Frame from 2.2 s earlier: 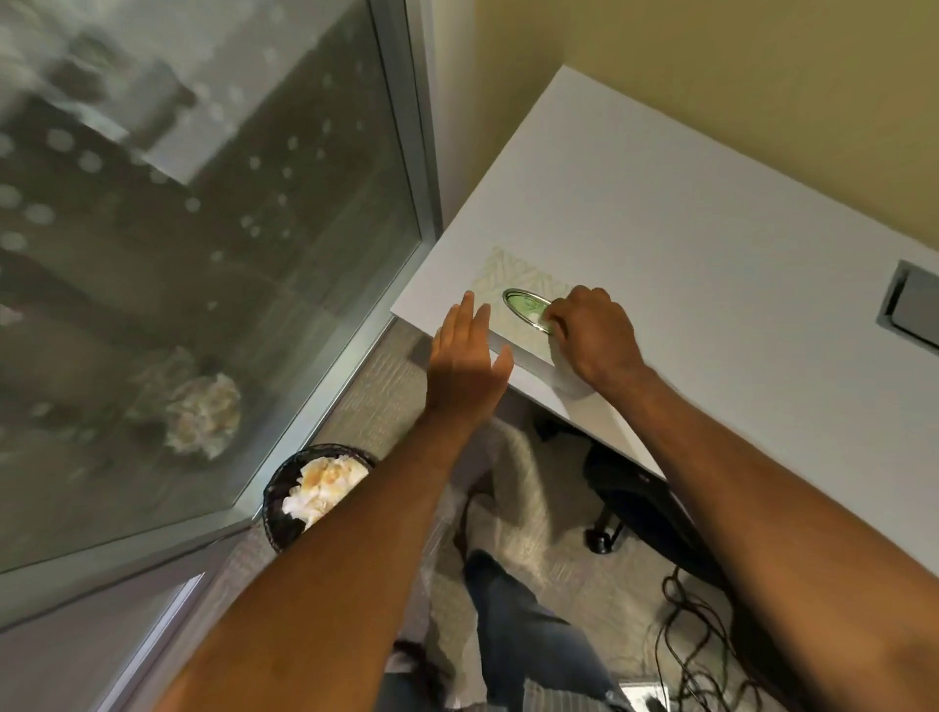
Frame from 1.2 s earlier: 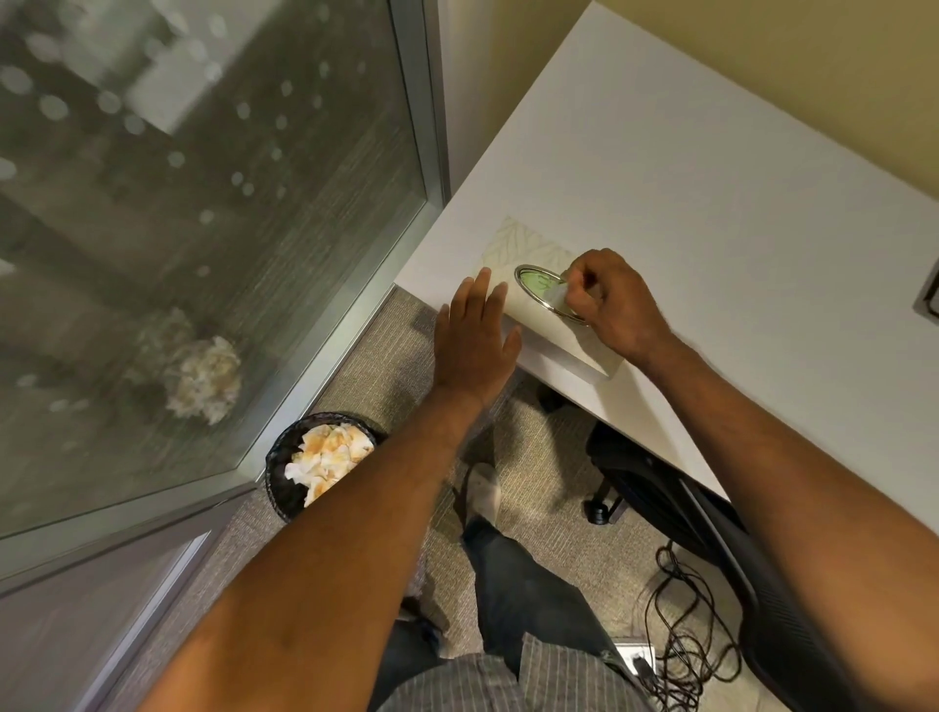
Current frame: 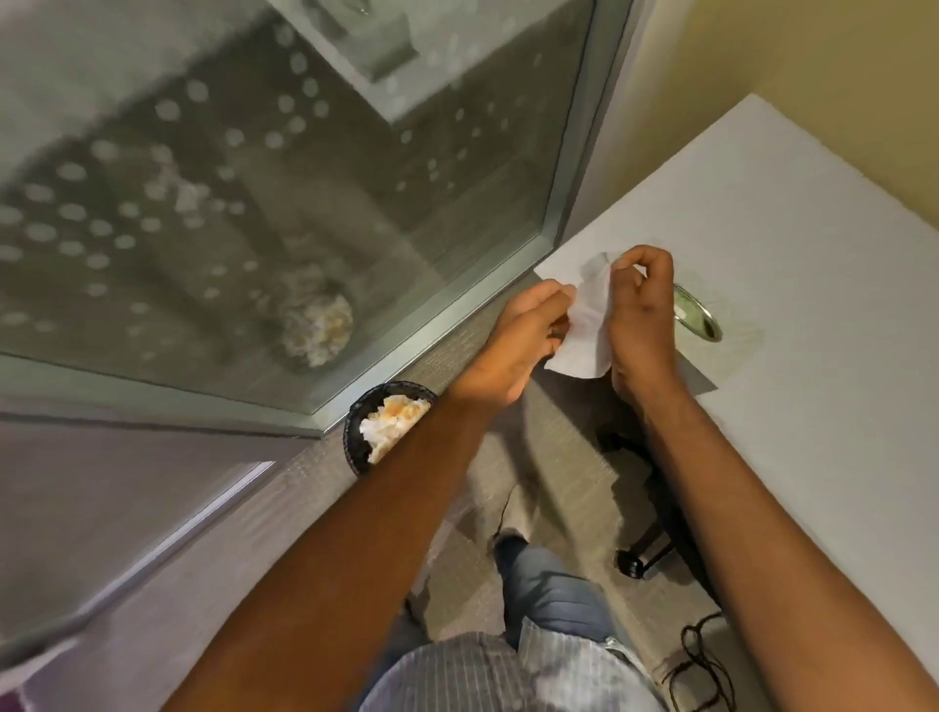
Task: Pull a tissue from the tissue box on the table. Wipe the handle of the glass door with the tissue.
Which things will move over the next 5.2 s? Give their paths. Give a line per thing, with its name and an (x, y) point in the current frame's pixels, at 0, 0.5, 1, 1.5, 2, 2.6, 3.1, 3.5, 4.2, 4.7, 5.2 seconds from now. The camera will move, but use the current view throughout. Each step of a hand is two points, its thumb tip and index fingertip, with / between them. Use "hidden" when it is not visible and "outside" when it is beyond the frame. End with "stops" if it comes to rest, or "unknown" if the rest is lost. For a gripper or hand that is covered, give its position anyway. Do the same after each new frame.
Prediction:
white paper tissue: (585, 323) (123, 540) outside outside outside outside outside outside outside outside outside
left hand: (559, 301)/(565, 312) (57, 482)/(77, 497) outside outside outside outside outside outside outside outside outside
right hand: (617, 268)/(613, 262) (86, 524)/(103, 518) outside outside outside outside outside outside outside outside outside

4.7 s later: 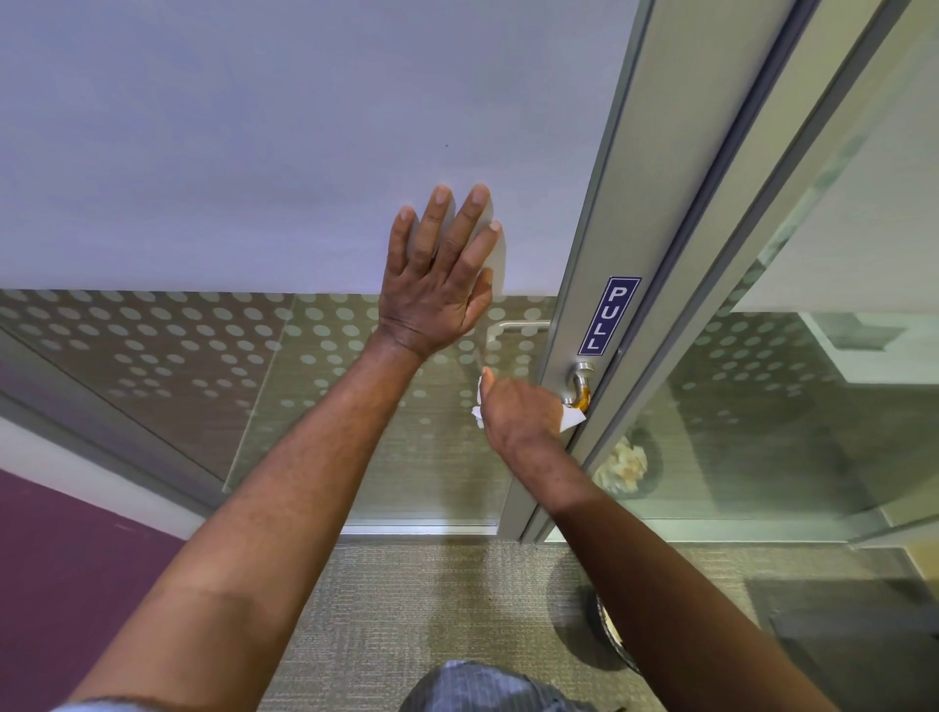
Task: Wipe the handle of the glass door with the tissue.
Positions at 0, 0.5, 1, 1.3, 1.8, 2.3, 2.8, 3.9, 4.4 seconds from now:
white paper tissue: (568, 417) (578, 416) (493, 427) (523, 428) (513, 435) (537, 419) (517, 420) (550, 419) (556, 415)
left hand: (476, 261)/(480, 212) (476, 261)/(480, 211) (475, 261)/(479, 210) (474, 260)/(478, 211) (475, 261)/(478, 211) (476, 262)/(480, 212) (477, 263)/(481, 211) (518, 180)/(528, 103) (518, 181)/(528, 104)
right hand: (485, 373)/(500, 410) (523, 413)/(513, 387) (488, 375)/(513, 418) (528, 416)/(526, 402) (499, 392)/(526, 421) (495, 402)/(536, 422) (520, 419)/(523, 399) (574, 395)/(536, 398) (574, 394)/(572, 394)

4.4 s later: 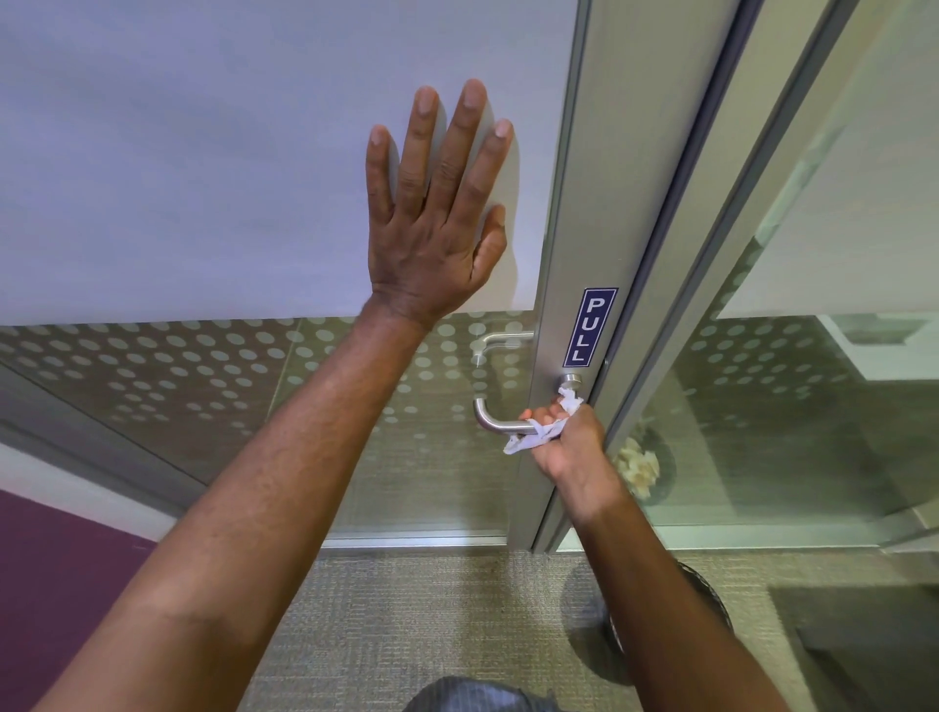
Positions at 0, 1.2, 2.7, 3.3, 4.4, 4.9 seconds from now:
white paper tissue: (544, 429) (551, 420) (545, 414) (583, 403) (536, 408) (531, 396)
left hand: (480, 197)/(480, 120) (481, 197)/(479, 119) (485, 212)/(485, 141) (487, 211)/(483, 140) (487, 214)/(484, 138) (488, 219)/(487, 139)
right hand: (562, 406)/(559, 407) (568, 391)/(542, 385) (558, 416)/(571, 392) (534, 425)/(538, 416) (479, 411)/(475, 410) (469, 414)/(478, 410)

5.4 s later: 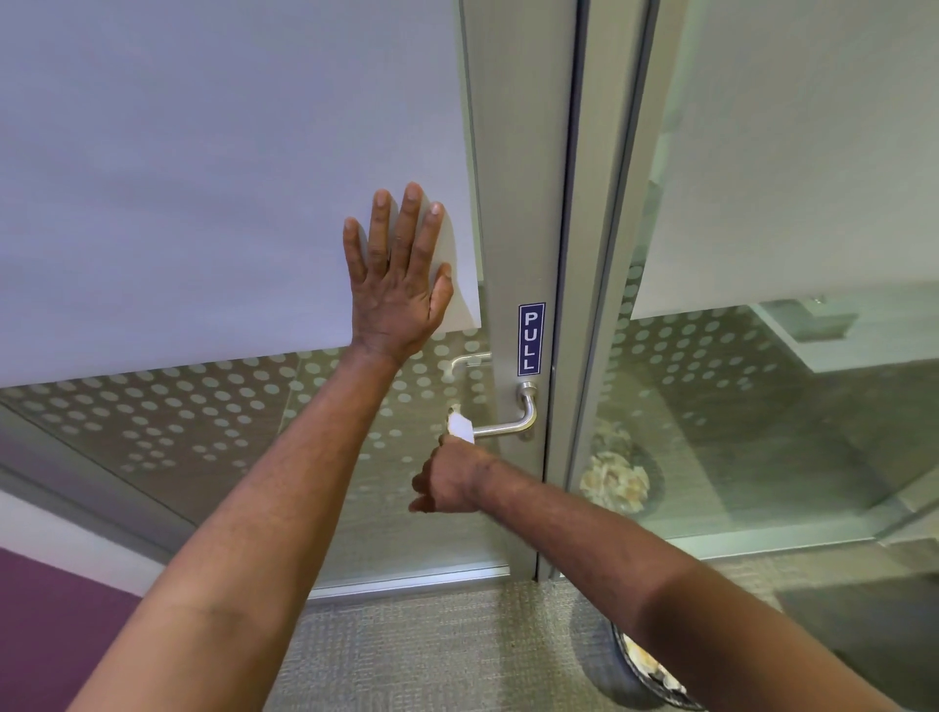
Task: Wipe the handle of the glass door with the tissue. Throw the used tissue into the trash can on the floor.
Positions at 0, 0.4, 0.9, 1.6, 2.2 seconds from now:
white paper tissue: (459, 427) (513, 470) (632, 560) (715, 586) (731, 618)
left hand: (437, 264)/(423, 203) (447, 277)/(430, 219) (481, 293)/(455, 244) (655, 538)/(651, 503) (702, 618)/(685, 583)
right hand: (413, 506)/(431, 484) (498, 523)/(478, 518) (652, 551)/(635, 538) (732, 593)/(731, 586) (750, 621)/(753, 621)

